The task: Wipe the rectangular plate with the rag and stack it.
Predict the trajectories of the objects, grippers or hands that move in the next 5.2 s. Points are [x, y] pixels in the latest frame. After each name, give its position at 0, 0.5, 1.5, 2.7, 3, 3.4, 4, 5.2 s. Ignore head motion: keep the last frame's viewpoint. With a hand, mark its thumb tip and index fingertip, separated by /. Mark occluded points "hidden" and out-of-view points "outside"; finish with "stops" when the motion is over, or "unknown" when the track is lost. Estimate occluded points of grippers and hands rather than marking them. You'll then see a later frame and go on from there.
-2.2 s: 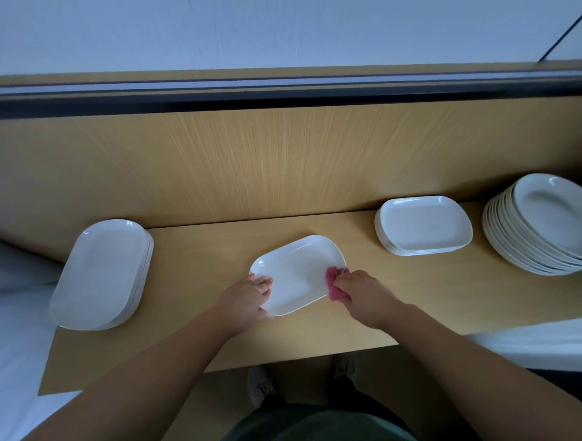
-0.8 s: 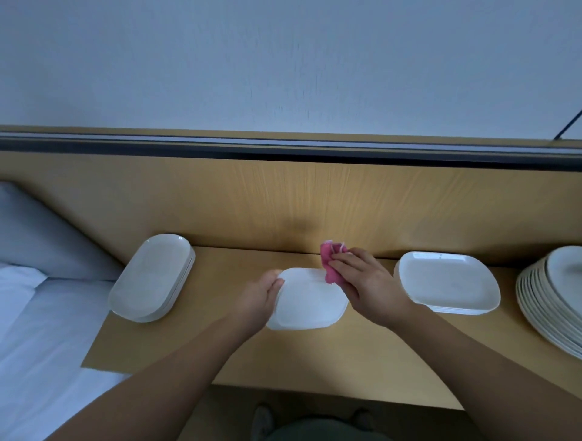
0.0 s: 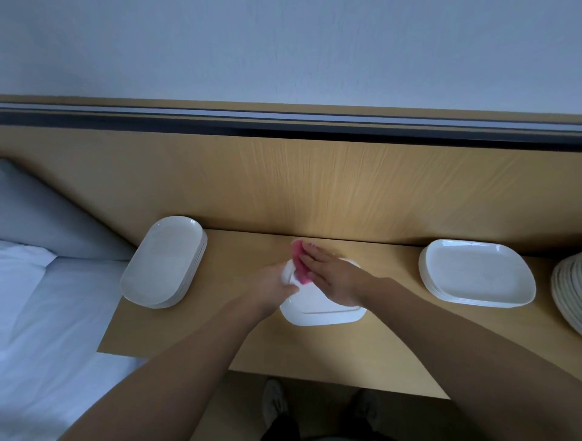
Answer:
pink rag: [300, 261] [309, 267] [352, 288] [325, 303] [308, 310] [324, 304] [329, 281] [301, 252]
white rectangular plate: [323, 293] [323, 294] [318, 298] [315, 294] [322, 292] [325, 289] [325, 287] [235, 271]
left hand: [295, 284]/[301, 270] [295, 286]/[298, 267] [287, 291]/[286, 267] [281, 297]/[280, 275] [288, 293]/[286, 273] [292, 292]/[290, 273] [296, 299]/[291, 270] [212, 299]/[211, 280]
right hand: [307, 272]/[300, 249] [314, 270]/[302, 260] [358, 301]/[354, 273] [333, 314]/[315, 298] [314, 343]/[298, 318] [341, 323]/[320, 313] [339, 293]/[322, 275] [316, 265]/[296, 244]

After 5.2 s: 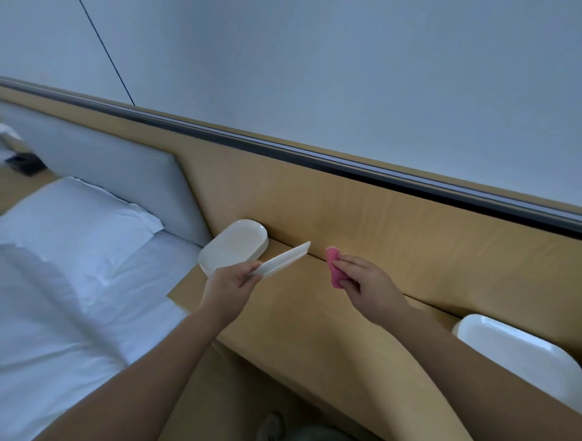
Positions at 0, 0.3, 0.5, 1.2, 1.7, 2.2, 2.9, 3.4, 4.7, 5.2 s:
pink rag: [335, 266] [311, 256] [295, 252] [274, 257] [282, 261] [359, 296] [567, 401] outside [406, 325] [379, 316]
white rectangular plate: [281, 260] [246, 249] [229, 253] [231, 248] stops
white rectangular plate: [520, 358] [520, 358] [520, 358] [520, 358] [520, 358] [520, 358] [520, 358] [511, 363] [357, 331] [357, 327]
left hand: [259, 273]/[263, 261] [229, 265]/[236, 258] [215, 268]/[223, 265] [212, 273]/[233, 264] [227, 273]/[234, 266] [302, 286]/[310, 284] [470, 339]/[469, 324] [456, 333]/[453, 323] [318, 304]/[323, 299] [328, 311]/[326, 292]
right hand: [344, 281]/[333, 259] [319, 268]/[309, 247] [302, 264]/[293, 244] [280, 268]/[274, 251] [288, 273]/[281, 257] [363, 313]/[355, 300] [575, 424]/[562, 405] outside [414, 343]/[407, 330] [385, 329]/[377, 327]

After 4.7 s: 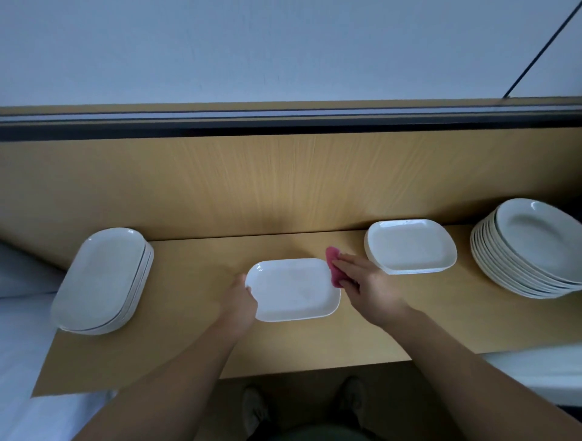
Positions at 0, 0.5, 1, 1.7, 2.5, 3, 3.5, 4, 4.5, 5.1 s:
pink rag: [335, 266] [307, 267] [297, 275] [271, 295] [323, 301] [327, 279] [333, 261] [339, 229] [319, 239] [274, 243]
white rectangular plate: [293, 289] [292, 287] [295, 288] [298, 288] [298, 287] [297, 286] [297, 272] [311, 268] [299, 268] [296, 271]
left hand: [245, 286]/[247, 278] [258, 287]/[247, 269] [262, 310]/[252, 268] [269, 312]/[253, 272] [263, 311]/[253, 280] [254, 334]/[263, 318] [262, 313]/[275, 304] [281, 261]/[283, 256] [274, 254]/[271, 238] [269, 265]/[260, 242]
right hand: [347, 277]/[338, 270] [317, 276]/[310, 278] [293, 295]/[289, 259] [277, 309]/[257, 291] [338, 313]/[325, 317] [347, 293]/[324, 274] [353, 276]/[332, 258] [355, 241]/[336, 219] [333, 248]/[320, 242] [292, 261]/[262, 237]

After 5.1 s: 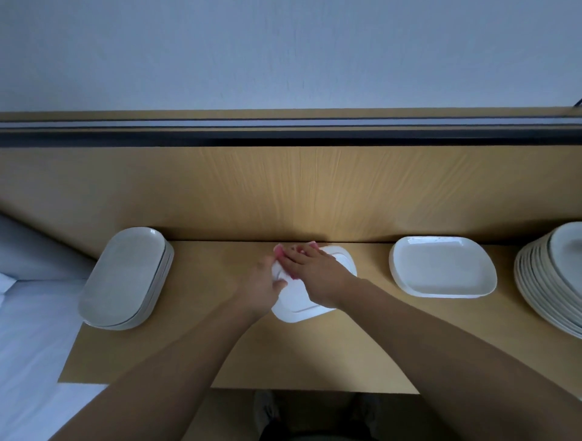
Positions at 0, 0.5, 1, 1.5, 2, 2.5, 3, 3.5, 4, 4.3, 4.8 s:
pink rag: [291, 253] [325, 254] [345, 276] [345, 283] [315, 319] [307, 298] [327, 280] [294, 296] [324, 267] [322, 264] [293, 245]
white rectangular plate: [313, 284] [311, 285] [307, 287] [306, 292] [306, 290] [309, 289] [307, 292] [311, 290] [307, 294] [306, 295] [249, 268]
left hand: [284, 276]/[277, 251] [283, 275]/[275, 261] [279, 283]/[270, 269] [283, 317]/[282, 273] [287, 321]/[278, 277] [286, 322]/[280, 288] [287, 322]/[279, 286] [290, 323]/[281, 290] [288, 325]/[287, 290] [283, 307]/[271, 283] [229, 302]/[227, 298]
right hand: [309, 274]/[279, 246] [335, 262]/[319, 237] [350, 293]/[351, 255] [349, 293]/[343, 266] [307, 327]/[317, 303] [324, 324]/[303, 290] [343, 294]/[318, 269] [311, 316]/[280, 293] [341, 279]/[317, 254] [341, 277]/[318, 257] [311, 257]/[285, 237]

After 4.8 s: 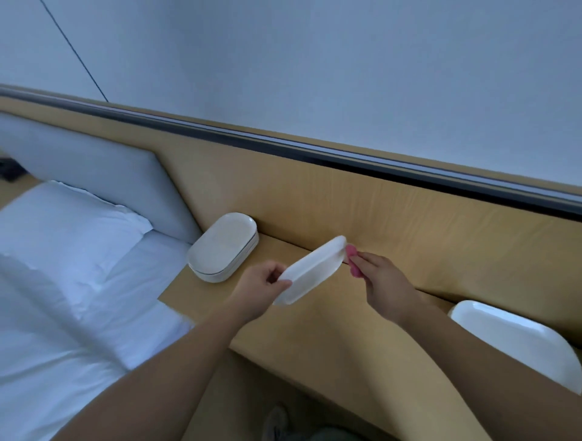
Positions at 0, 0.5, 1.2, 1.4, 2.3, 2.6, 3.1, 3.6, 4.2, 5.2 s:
pink rag: [353, 260] [308, 249] [278, 251] [278, 255] [449, 320] [537, 376] [572, 384] [578, 374] [579, 379] [403, 305]
white rectangular plate: [310, 270] [245, 249] [225, 247] [226, 246] [218, 244] stops
white rectangular plate: [518, 344] [518, 344] [518, 344] [518, 344] [518, 344] [518, 344] [518, 344] [504, 343] [509, 344] [361, 318]
left hand: [290, 280]/[289, 277] [223, 270]/[224, 273] [214, 266]/[218, 270] [217, 265]/[220, 270] [368, 293]/[381, 287] [430, 315]/[435, 310] [452, 315]/[446, 315] [444, 315]/[444, 314] [450, 327]/[446, 316] [317, 297]/[319, 296]
right hand: [366, 276]/[348, 250] [323, 264]/[305, 245] [292, 265]/[276, 251] [292, 270]/[276, 255] [460, 345]/[446, 316] [540, 398]/[536, 363] outside/[571, 369] outside/[580, 361] outside/[579, 365] [415, 324]/[402, 291]

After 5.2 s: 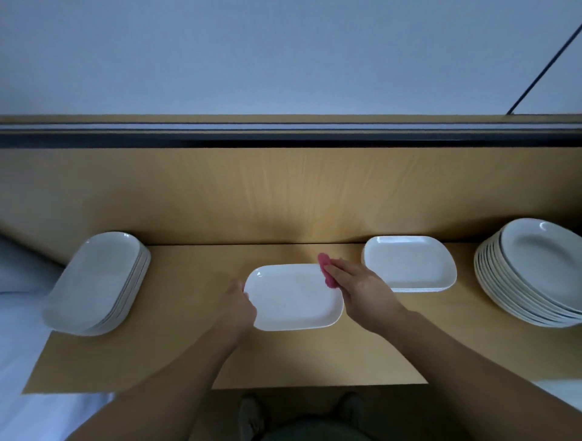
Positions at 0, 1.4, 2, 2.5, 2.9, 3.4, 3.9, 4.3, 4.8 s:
pink rag: [326, 270] [300, 284] [259, 293] [254, 293] [263, 309] [274, 311] [303, 297] [295, 282] [313, 303]
left hand: [244, 294]/[245, 292] [254, 326]/[248, 271] [254, 326]/[249, 275] [249, 322]/[251, 274] [248, 320]/[246, 273] [247, 319]/[251, 285] [241, 331]/[244, 296] [253, 322]/[258, 295] [254, 322]/[259, 294]
right hand: [342, 283]/[323, 258] [291, 306]/[296, 271] [259, 319]/[242, 293] [240, 304]/[251, 284] [277, 326]/[255, 317] [275, 324]/[275, 327] [318, 312]/[307, 309] [307, 290]/[292, 282] [317, 316]/[309, 298]

